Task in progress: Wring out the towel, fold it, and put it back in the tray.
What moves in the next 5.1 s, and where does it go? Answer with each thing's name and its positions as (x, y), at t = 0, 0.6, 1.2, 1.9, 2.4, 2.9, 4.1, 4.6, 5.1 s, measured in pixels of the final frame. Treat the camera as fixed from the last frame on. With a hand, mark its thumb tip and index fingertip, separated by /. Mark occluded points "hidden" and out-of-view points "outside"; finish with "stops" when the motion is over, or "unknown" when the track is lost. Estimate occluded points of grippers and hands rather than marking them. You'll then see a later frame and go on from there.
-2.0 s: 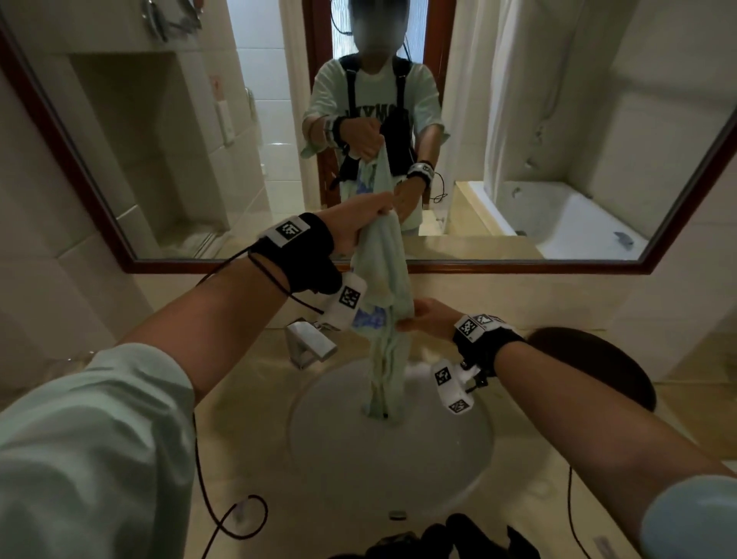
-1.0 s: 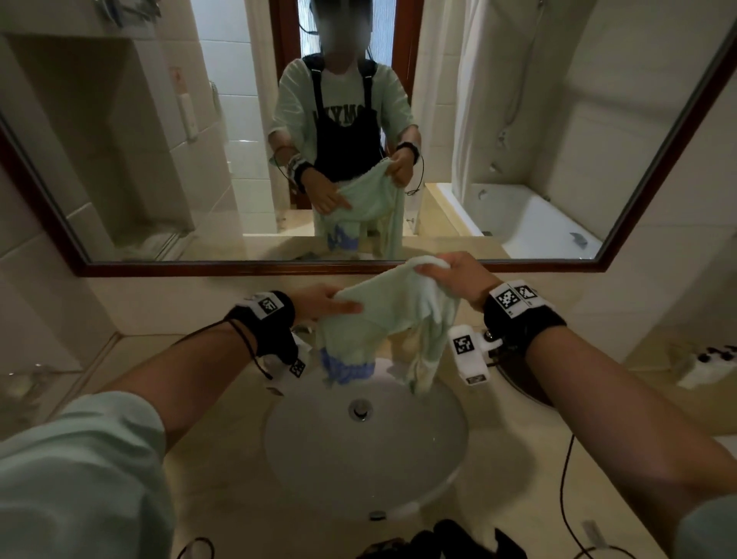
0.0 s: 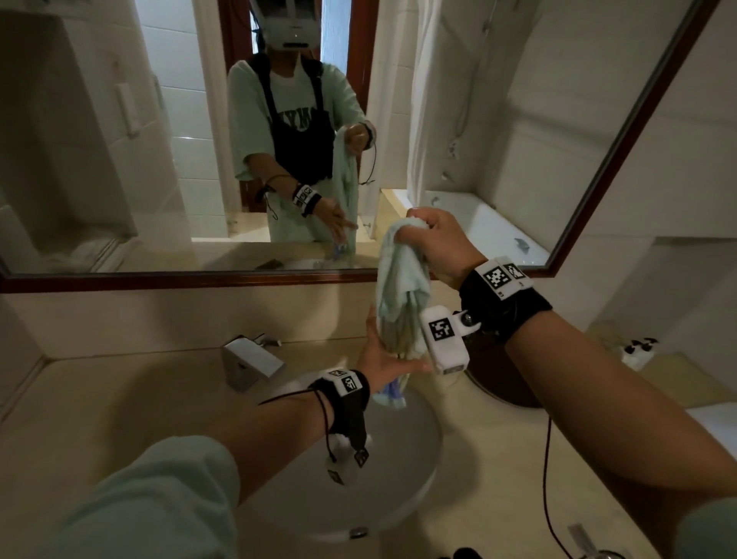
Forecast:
pale green towel with blue trim: (402, 300) (407, 307) (380, 310) (367, 312) (348, 321) (335, 309) (364, 363) (366, 383) (348, 392)
left hand: (427, 366)/(385, 314) (373, 353)/(379, 337) (359, 293)/(376, 290) (348, 293)/(374, 283) (329, 309)/(348, 300) (322, 292)/(331, 289) (347, 387)/(354, 319) (351, 384)/(362, 341) (324, 396)/(333, 374)
right hand: (399, 234)/(419, 238) (445, 265)/(454, 278) (398, 347)/(404, 357) (391, 304)/(358, 325) (355, 353)/(335, 346) (313, 343)/(309, 331) (359, 381)/(357, 391) (363, 414)/(358, 407) (353, 421)/(358, 399)

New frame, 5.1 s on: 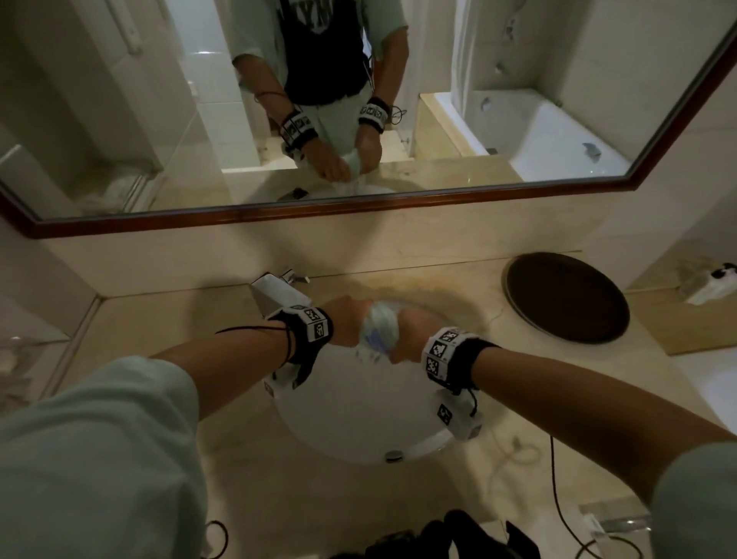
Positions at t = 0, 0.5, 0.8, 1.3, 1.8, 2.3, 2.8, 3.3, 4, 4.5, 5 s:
pale green towel with blue trim: (379, 330) (379, 309) (382, 303) (380, 295) (377, 317) (374, 332) (369, 330) (385, 289) (380, 298) (368, 314) (369, 315)
left hand: (353, 334)/(363, 312) (355, 314)/(363, 288) (349, 295)/(370, 260) (363, 312)/(384, 264) (364, 310)/(381, 284) (362, 322)/(363, 309) (348, 336)/(357, 321) (367, 291)/(373, 239) (373, 283)/(389, 256) (363, 299)/(369, 284) (336, 305)/(330, 283)
right hand: (385, 359)/(390, 337) (365, 348)/(375, 314) (376, 343)/(378, 331) (377, 322)/(380, 327) (375, 352)/(378, 343) (376, 358)/(381, 351) (365, 355)/(375, 343) (383, 329)/(385, 316) (367, 342)/(366, 335) (364, 344)/(365, 338) (361, 348)/(363, 330)

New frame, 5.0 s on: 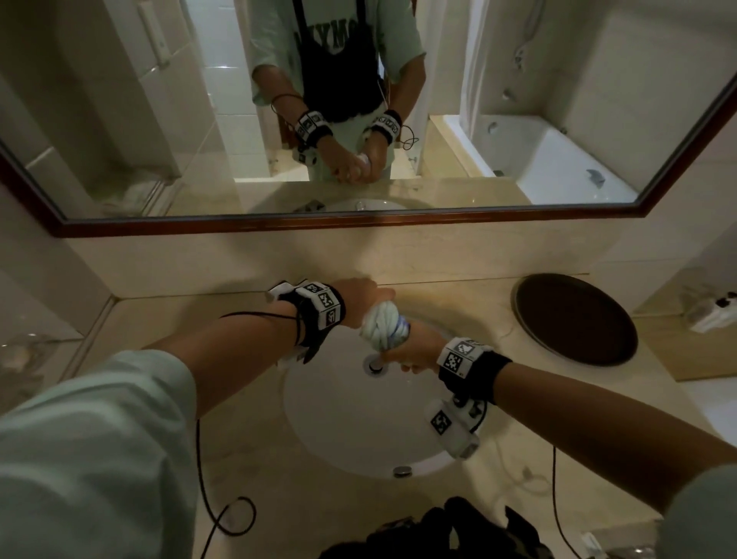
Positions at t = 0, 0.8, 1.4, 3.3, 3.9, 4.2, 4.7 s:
pale green towel with blue trim: (385, 327) (406, 300) (405, 292) (382, 332) (392, 332) (401, 330) (404, 342)
left hand: (352, 316)/(346, 294) (381, 311)/(399, 262) (396, 285)/(413, 247) (361, 326)/(381, 308) (367, 340)/(369, 325) (378, 331)/(393, 310) (386, 345)/(396, 321)
right hand: (377, 360)/(379, 341) (401, 333)/(394, 326) (411, 302)/(378, 314) (375, 354)/(383, 335) (392, 359)/(396, 336) (401, 357)/(405, 331) (407, 365)/(415, 337)

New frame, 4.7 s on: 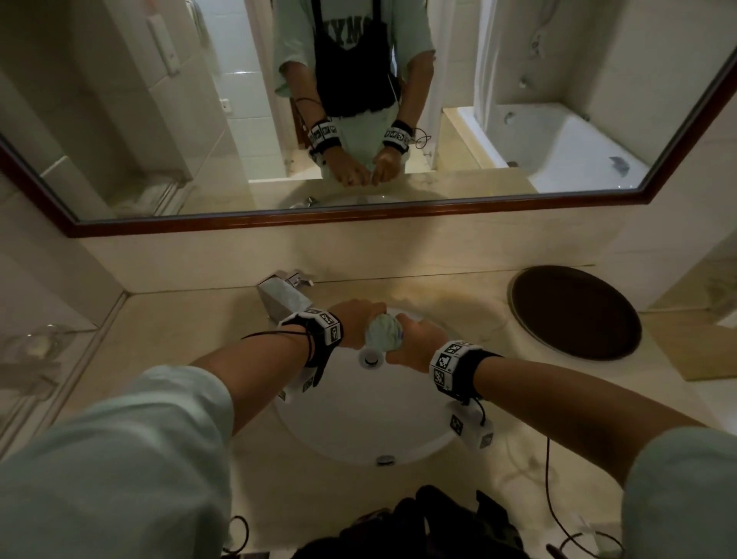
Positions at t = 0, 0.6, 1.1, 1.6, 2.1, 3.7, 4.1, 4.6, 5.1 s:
pale green towel with blue trim: (383, 333) (390, 333) (389, 332) (364, 335) (345, 332) (378, 296) (461, 307) (618, 331) outside
left hand: (365, 336)/(378, 313) (369, 342)/(382, 321) (367, 342)/(382, 316) (339, 347)/(356, 321) (320, 346)/(335, 317) (373, 282)/(379, 271) (455, 285)/(470, 284) (579, 293)/(600, 308) (717, 343)/(674, 330)
right hand: (384, 355)/(395, 328) (390, 358)/(401, 333) (384, 359)/(392, 334) (366, 363)/(374, 336) (351, 355)/(361, 337) (381, 288)/(400, 301) (471, 285)/(477, 302) (678, 293)/(642, 298) outside

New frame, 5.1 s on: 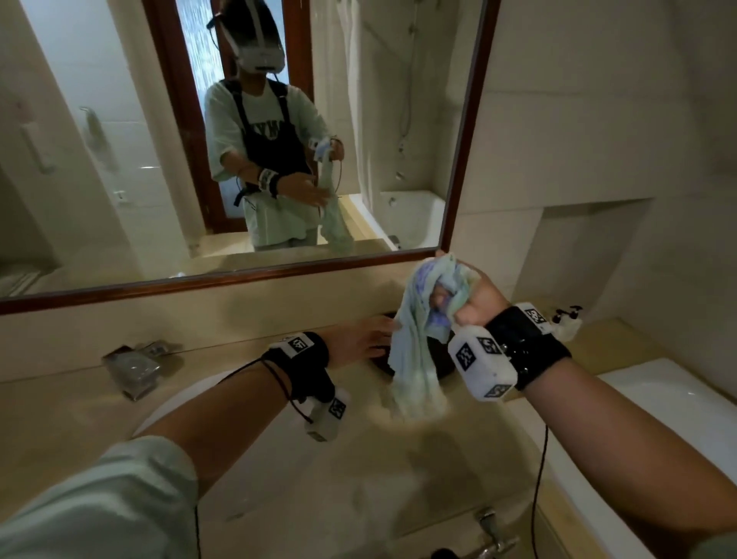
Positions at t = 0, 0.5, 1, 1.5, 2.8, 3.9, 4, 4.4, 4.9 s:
pale green towel with blue trim: (421, 328) (421, 338) (422, 324) (433, 332) (448, 345) (442, 384) (438, 386) (448, 360) (446, 387)
left hand: (404, 333)/(405, 334) (413, 336)/(424, 322) (436, 247)/(452, 251) (439, 245)/(446, 245) (387, 216)/(391, 202) (385, 256)/(380, 262) (387, 259)/(381, 266) (374, 280)/(377, 266) (365, 298)/(366, 283)
right hand: (425, 251)/(409, 262) (481, 228)/(470, 227) (441, 320)/(430, 352) (462, 277)/(430, 298) (580, 238)/(571, 248) (556, 318)/(564, 322) unknown

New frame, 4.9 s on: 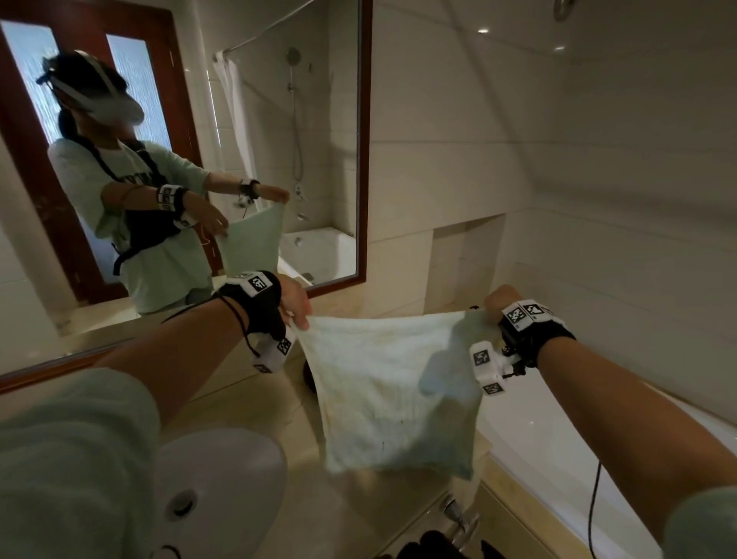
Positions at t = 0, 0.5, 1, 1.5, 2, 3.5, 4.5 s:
pale green towel with blue trim: (394, 390) (393, 362) (398, 370) (398, 365) (397, 369) (385, 454) (375, 457)
left hand: (308, 326)/(304, 314) (303, 317)/(312, 308) (314, 310)/(318, 302) (321, 308)/(318, 303) (313, 307)/(314, 301) (276, 425)/(287, 421) (303, 421)/(306, 419)
right hand: (489, 310)/(490, 313) (491, 294)/(492, 299) (502, 297)/(499, 303) (467, 310)/(480, 313) (473, 321)/(483, 320) (472, 460)/(478, 448) (438, 417)/(441, 417)

